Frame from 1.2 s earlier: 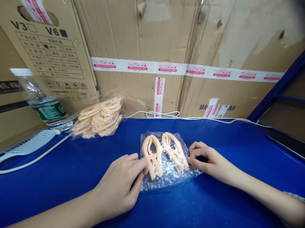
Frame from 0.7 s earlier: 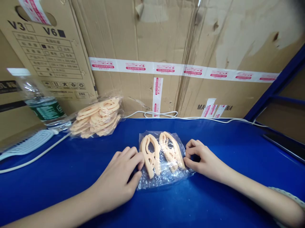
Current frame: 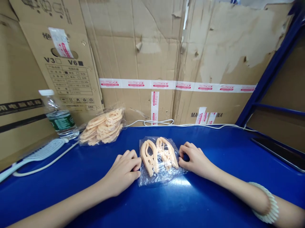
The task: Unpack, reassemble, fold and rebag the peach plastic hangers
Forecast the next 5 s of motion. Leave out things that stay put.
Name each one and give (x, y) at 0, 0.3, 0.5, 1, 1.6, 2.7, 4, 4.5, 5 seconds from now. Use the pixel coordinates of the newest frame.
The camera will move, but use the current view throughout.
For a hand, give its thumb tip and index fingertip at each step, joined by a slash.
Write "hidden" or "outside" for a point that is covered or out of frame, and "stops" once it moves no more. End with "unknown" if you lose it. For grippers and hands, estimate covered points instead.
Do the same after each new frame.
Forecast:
clear plastic bag: (160, 161) (161, 161) (161, 161) (161, 161) (162, 161) (142, 149) (138, 153) (138, 153) (141, 144)
peach folding hanger: (149, 157) (150, 157) (150, 157) (150, 157) (150, 156) hidden (133, 160) (132, 160) hidden
peach folding hanger: (167, 153) (167, 153) (167, 153) (167, 153) (167, 153) hidden (143, 148) (145, 149) (144, 146)
left hand: (137, 171)/(134, 172) (133, 172)/(132, 169) (131, 163)/(130, 159) (138, 161)/(147, 156) (142, 161)/(143, 162) (146, 169)/(154, 157) (153, 138)/(156, 134) (139, 144)/(146, 142) (137, 151)/(143, 140)
right hand: (182, 159)/(182, 159) (184, 158)/(185, 158) (189, 154)/(185, 153) (191, 160)/(186, 159) (181, 157)/(178, 154) (132, 127)/(131, 124) (145, 183)/(140, 158) (141, 186)/(139, 157) (146, 144)/(147, 142)

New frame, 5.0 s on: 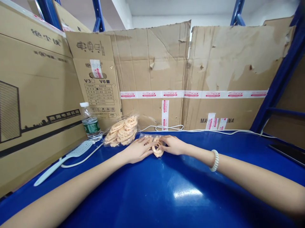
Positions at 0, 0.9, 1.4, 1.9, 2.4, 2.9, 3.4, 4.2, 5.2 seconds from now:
clear plastic bag: (154, 146) (149, 137) (148, 136) (148, 136) (148, 136) (148, 136) (148, 136) (148, 136) (150, 137)
peach folding hanger: (158, 148) (155, 137) stops
left hand: (152, 152)/(157, 143) (151, 143)/(154, 133) (156, 163)/(161, 164) (156, 162)/(162, 163) (155, 163)/(162, 163) (154, 164)/(162, 163) (155, 164)/(164, 156) (153, 158)/(157, 150) (154, 134)/(151, 130)
right hand: (159, 146)/(160, 144) (165, 145)/(162, 144) (174, 153)/(170, 152) stops

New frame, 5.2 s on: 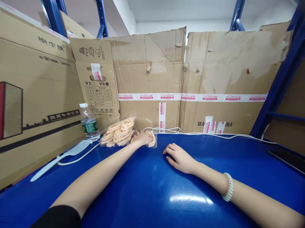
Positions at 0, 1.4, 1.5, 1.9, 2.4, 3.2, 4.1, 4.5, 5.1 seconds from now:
clear plastic bag: (146, 139) (152, 171) (152, 172) (156, 169) (156, 166) (158, 168) stops
peach folding hanger: hidden (146, 175) (147, 176) (147, 176) (149, 177) (152, 176) (152, 174) (153, 171) (156, 168)
peach folding hanger: (151, 139) (155, 159) (156, 159) (153, 156) (154, 155) (155, 155) (154, 154) (155, 153) (153, 153)
left hand: (150, 136)/(147, 132) (149, 157)/(158, 154) (147, 167)/(157, 155) (144, 175)/(155, 160) (146, 166)/(153, 155) (148, 170)/(154, 158) (148, 168)/(153, 156) stops
right hand: (168, 157)/(164, 156) (170, 157)/(159, 147) (168, 161)/(155, 152) (176, 173)/(174, 185) (175, 167)/(161, 168) (157, 182)/(162, 174) (161, 183)/(150, 162) (158, 177)/(155, 166) (160, 157)/(159, 158)

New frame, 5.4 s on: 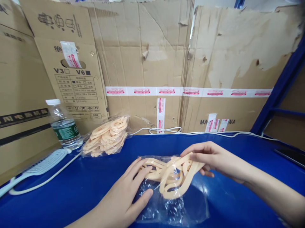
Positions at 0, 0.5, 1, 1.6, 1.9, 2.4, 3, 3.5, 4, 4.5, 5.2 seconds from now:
clear plastic bag: (169, 192) (165, 190) (168, 193) (168, 195) (164, 194) (160, 194) (163, 195) (161, 191) (147, 159) (102, 126) (105, 124)
peach folding hanger: (180, 175) (185, 142) (175, 151) (178, 155) stops
peach folding hanger: (154, 168) (159, 170) (161, 173) (160, 172) (159, 173) (160, 175) (159, 176) (161, 172) (176, 149) (198, 128) (176, 153)
left hand: (149, 191)/(153, 169) (150, 193)/(156, 171) (151, 194)/(157, 172) (148, 185)/(153, 167) (146, 177)/(152, 166) (142, 169)/(145, 162) (143, 171)/(140, 157) (143, 165)/(138, 154) (125, 148)/(125, 142) (71, 119)/(75, 119) (100, 140)/(107, 139)
right hand: (187, 158)/(182, 160) (193, 137)/(189, 136) (185, 145)/(183, 146) (186, 180)/(193, 195) (174, 178)/(166, 173) (171, 193)/(163, 159) (170, 182)/(165, 163) (174, 170)/(167, 161) (195, 144)/(186, 135) (214, 130)/(206, 123) (188, 150)/(184, 144)

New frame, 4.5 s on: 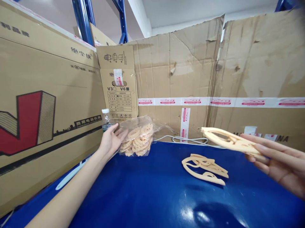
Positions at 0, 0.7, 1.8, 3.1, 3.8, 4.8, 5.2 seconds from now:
peach folding hanger: (231, 142) (204, 165) (190, 156) (195, 194) (181, 182) (179, 208) (177, 225)
peach hanger hook piece: hidden hidden hidden hidden (216, 183) (222, 200) outside
left hand: (119, 124)/(121, 124) (137, 142)/(141, 142) (166, 181)/(173, 186) (182, 191)/(184, 178) (174, 175)/(174, 175) (188, 204)/(196, 203) (186, 208)/(189, 219)
right hand: (254, 147)/(241, 138) (219, 164)/(214, 158) (191, 171)/(189, 153) (201, 194)/(196, 178) (205, 185)/(205, 188) (198, 198)/(201, 204) (205, 220)/(195, 222)

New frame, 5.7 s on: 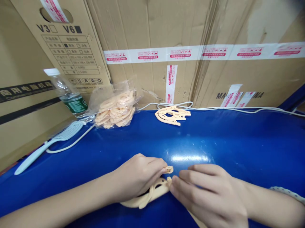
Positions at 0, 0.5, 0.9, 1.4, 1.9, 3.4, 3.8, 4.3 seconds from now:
peach folding hanger: (148, 192) (137, 159) (149, 154) (155, 161) (162, 162) (159, 150) (162, 152) (163, 151)
peach hanger hook piece: (191, 212) (203, 127) (204, 141) stops
peach hanger arm piece: hidden (143, 159) (157, 150) (164, 157) (168, 154) (209, 144) (235, 110) (198, 146)
left hand: (166, 170)/(165, 178) (156, 140)/(161, 144) (153, 138)/(157, 132) (148, 129)/(159, 132) (163, 149)/(161, 131) (162, 142)/(164, 146) (163, 146)/(165, 148) (167, 146)/(166, 151)
right hand: (186, 203)/(163, 198) (202, 135)/(195, 120) (207, 143)/(199, 126) (179, 174)/(167, 170) (178, 183)/(172, 185) (184, 167)/(186, 176) (235, 121)/(231, 123) (214, 151)/(202, 150)

